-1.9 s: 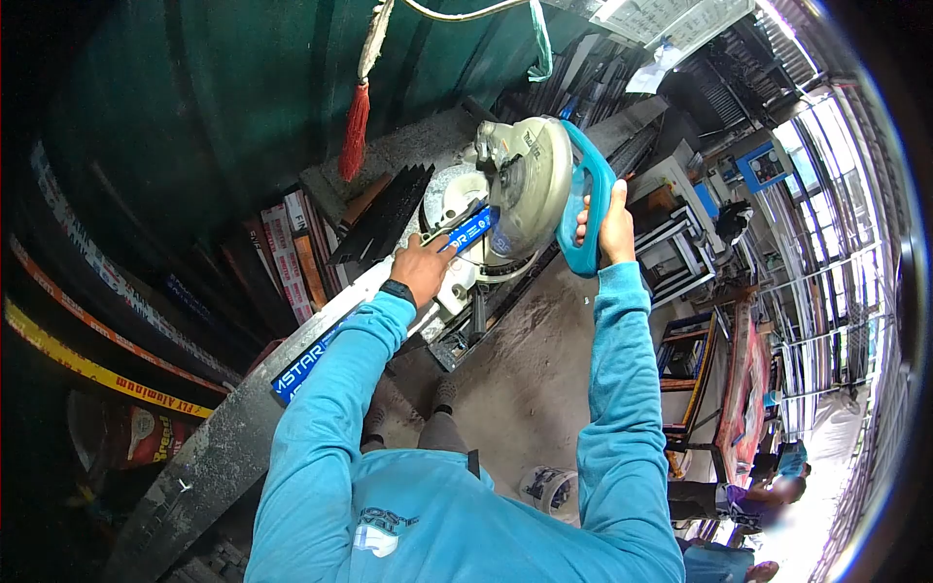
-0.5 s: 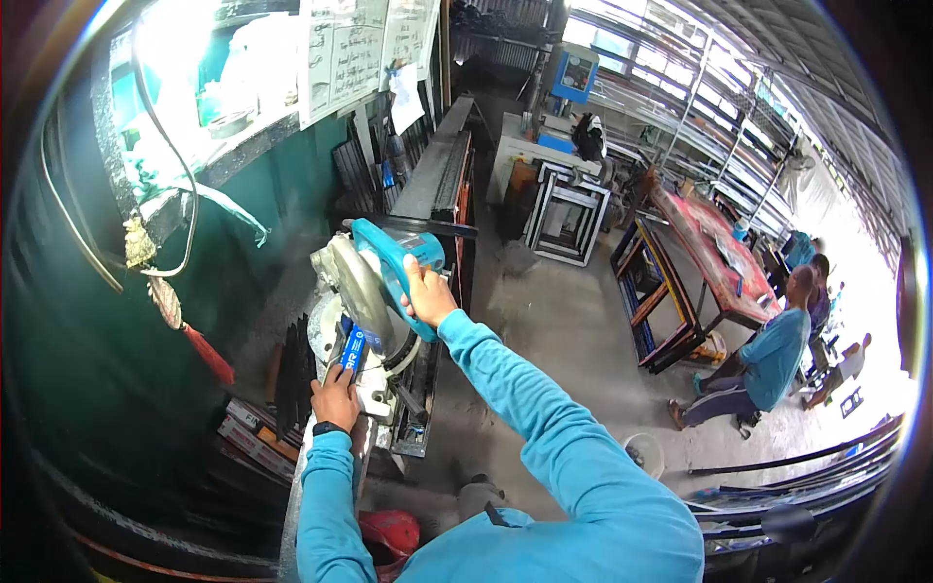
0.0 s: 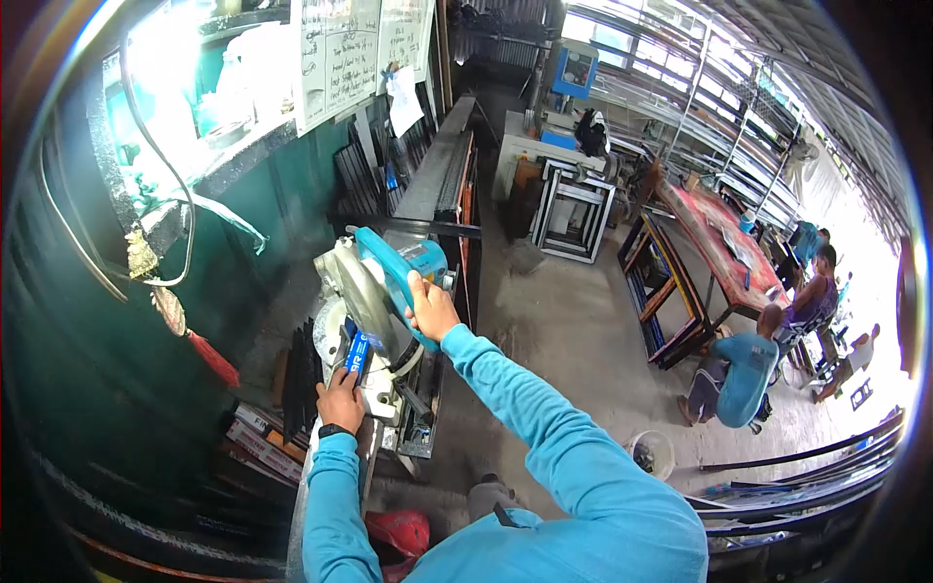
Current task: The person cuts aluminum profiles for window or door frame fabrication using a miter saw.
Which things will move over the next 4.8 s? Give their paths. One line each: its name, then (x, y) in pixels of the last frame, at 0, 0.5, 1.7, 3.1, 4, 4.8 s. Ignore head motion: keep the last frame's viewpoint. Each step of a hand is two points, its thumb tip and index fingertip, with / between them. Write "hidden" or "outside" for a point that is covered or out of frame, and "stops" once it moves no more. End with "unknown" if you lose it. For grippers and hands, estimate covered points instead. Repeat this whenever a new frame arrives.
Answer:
black aluminum profile with blue label film: (348, 377) (350, 374) (331, 433) (331, 441) (333, 441) hidden
miter saw with teal handle: (378, 286) (375, 288) (360, 283) (359, 291) stops
right hand: (414, 272)/(408, 298) (415, 278)/(408, 299) (399, 224)/(396, 263) (405, 244)/(398, 277) stops

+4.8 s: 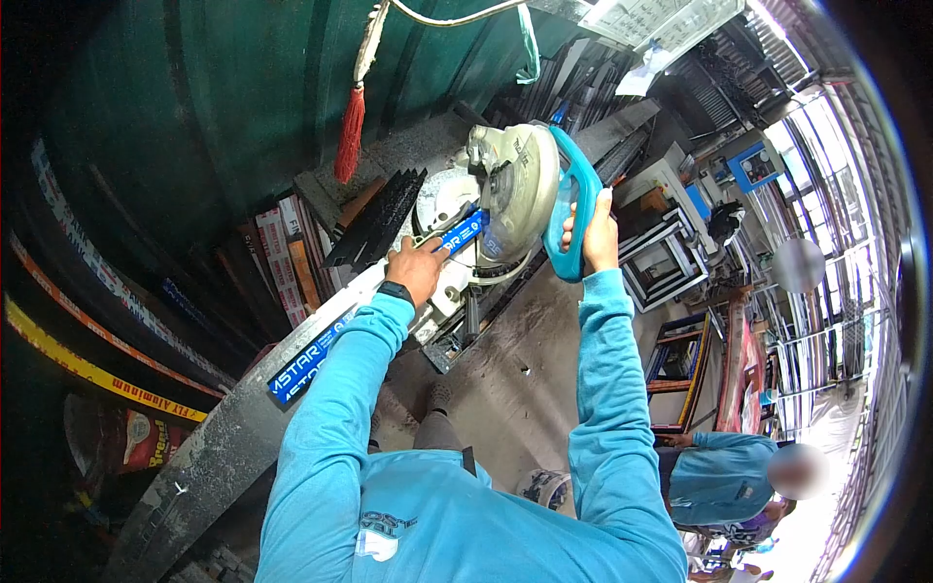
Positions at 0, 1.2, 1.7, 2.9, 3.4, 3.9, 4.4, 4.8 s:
black aluminum profile with blue label film: hidden (441, 251) (445, 250) (366, 345) (418, 421) (508, 388) (479, 388) (457, 431)
miter saw with teal handle: (531, 192) (539, 205) (537, 210) (558, 159) stops
right hand: (609, 191)/(572, 209) (597, 220)/(563, 234) (585, 232)/(555, 240) (576, 293)/(587, 270) (478, 365)/(476, 334) (545, 333)/(542, 310) (519, 396)/(494, 420) (495, 399)/(479, 400)

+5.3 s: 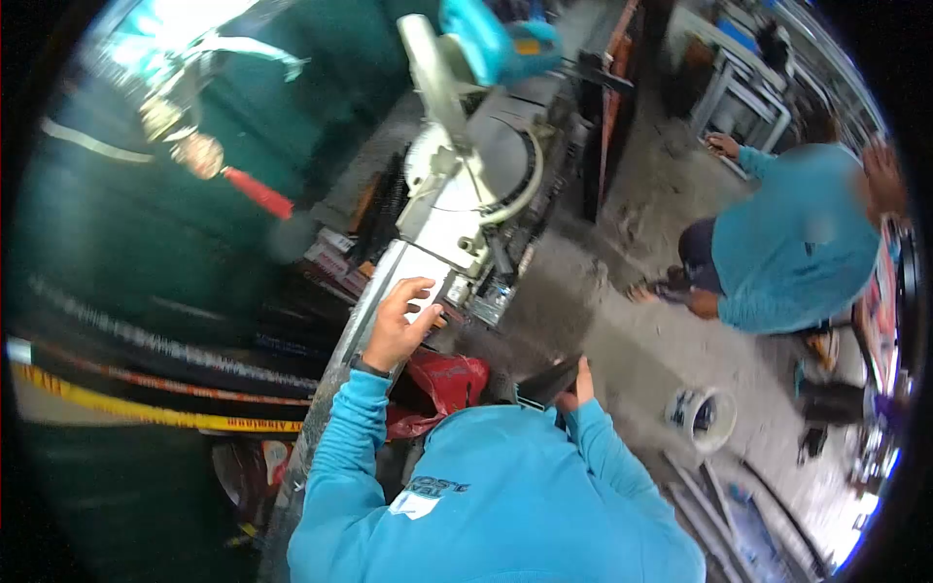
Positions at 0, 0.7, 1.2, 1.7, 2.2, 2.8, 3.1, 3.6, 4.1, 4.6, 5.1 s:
black aluminum profile with blue label film: (551, 382) (564, 370) (549, 358) hidden hidden (549, 345) (563, 347) (583, 341) (608, 351) (593, 345) (585, 356)
left hand: (437, 309)/(434, 285) (369, 226)/(359, 214) (358, 227)/(348, 212) (351, 243)/(342, 231) (362, 250)/(356, 238) (385, 245)/(380, 234) (408, 233)/(402, 220) unknown
right hand: (590, 353)/(559, 358) (596, 356)/(573, 355) (574, 341)/(546, 346) unknown

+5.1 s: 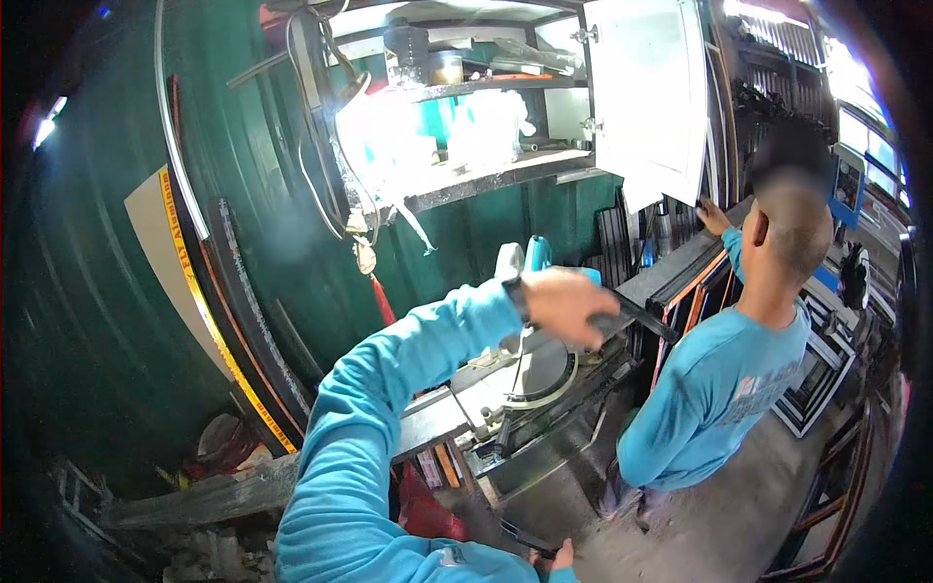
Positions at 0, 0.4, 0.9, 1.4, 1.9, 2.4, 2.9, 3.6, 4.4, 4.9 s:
black aluminum profile with blue label film: (536, 542) (507, 523) (477, 514) (478, 478) (462, 470) (416, 429) (416, 427) (427, 417) (440, 405) (429, 403)
orange-brown wooden strip: hidden hidden (440, 346) (450, 354) (426, 340) (432, 396) (445, 390) (466, 378) (473, 371) (472, 371)
left hand: (598, 347)/(611, 314) (457, 399)/(451, 390) (429, 359)/(428, 356) (443, 357)/(439, 354) (416, 349)/(418, 339) (401, 419)/(411, 406) (412, 420)/(426, 405) (436, 407)/(446, 387) (458, 398)/(461, 380) (460, 395)/(464, 377)
right hand: (569, 538)/(546, 536) (551, 518)/(532, 512) (531, 499)/(514, 495) (497, 471)/(489, 465) (469, 469)/(457, 468) (425, 428)/(417, 430) (427, 424)/(418, 419) (405, 445)/(421, 444) (434, 455)/(440, 453) (498, 300)/(508, 288)

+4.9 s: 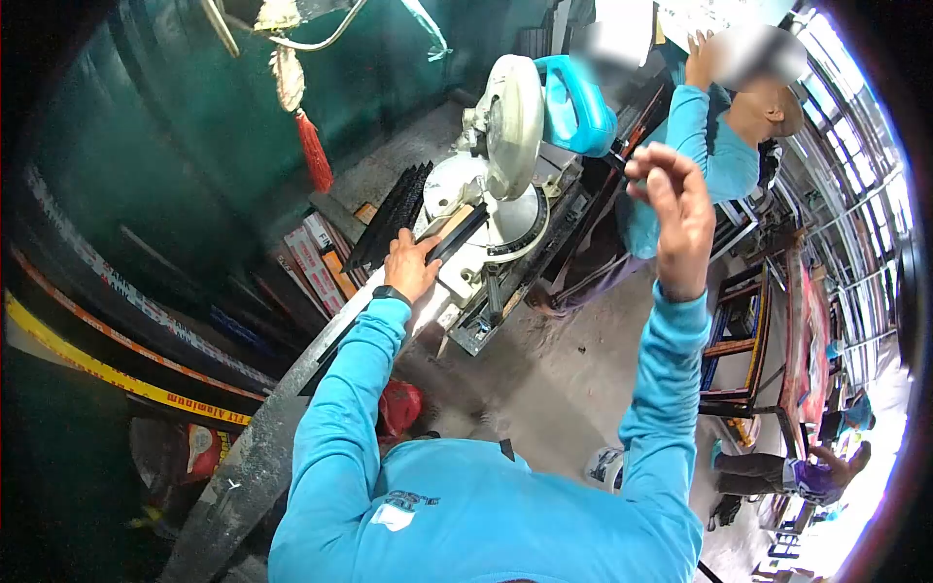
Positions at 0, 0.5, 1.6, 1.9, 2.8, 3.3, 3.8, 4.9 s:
black aluminum profile with blue label film: (397, 286) (419, 271) (429, 265) stops
right hand: (654, 172)/(651, 151) (550, 57)/(605, 41) (550, 71)/(599, 62) (550, 71)/(601, 60) (551, 71)/(598, 63) (551, 70)/(598, 63) (552, 72)/(600, 63) (554, 76)/(597, 72)

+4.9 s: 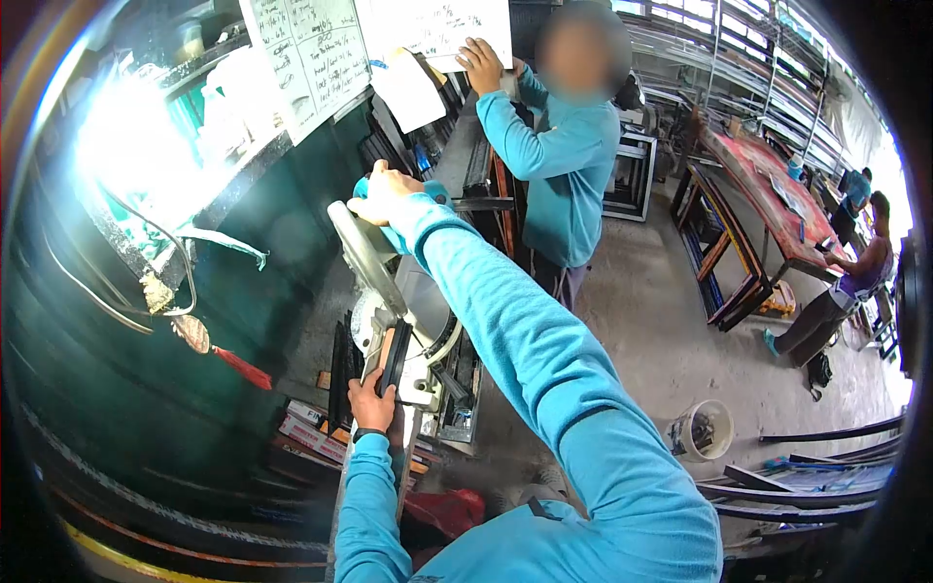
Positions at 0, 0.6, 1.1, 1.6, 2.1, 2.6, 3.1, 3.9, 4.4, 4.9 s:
black aluminum profile with blue label film: (380, 396) (379, 394) (370, 425) (370, 428) (369, 425) (370, 422) (380, 398) (382, 397) (381, 397) (369, 424)
miter saw with teal handle: (376, 245) (371, 237) (375, 265) (377, 277) (376, 278) (376, 278) (387, 272) (387, 273) (386, 269) (378, 266)
right hand: (353, 205)/(387, 169) (352, 206)/(399, 164) (367, 224)/(388, 223) (379, 248)/(405, 235) (381, 249)/(404, 243) (381, 249)/(406, 240) (394, 254)/(419, 236) (392, 257)/(421, 237) (394, 220)/(412, 239) (384, 196)/(396, 230)

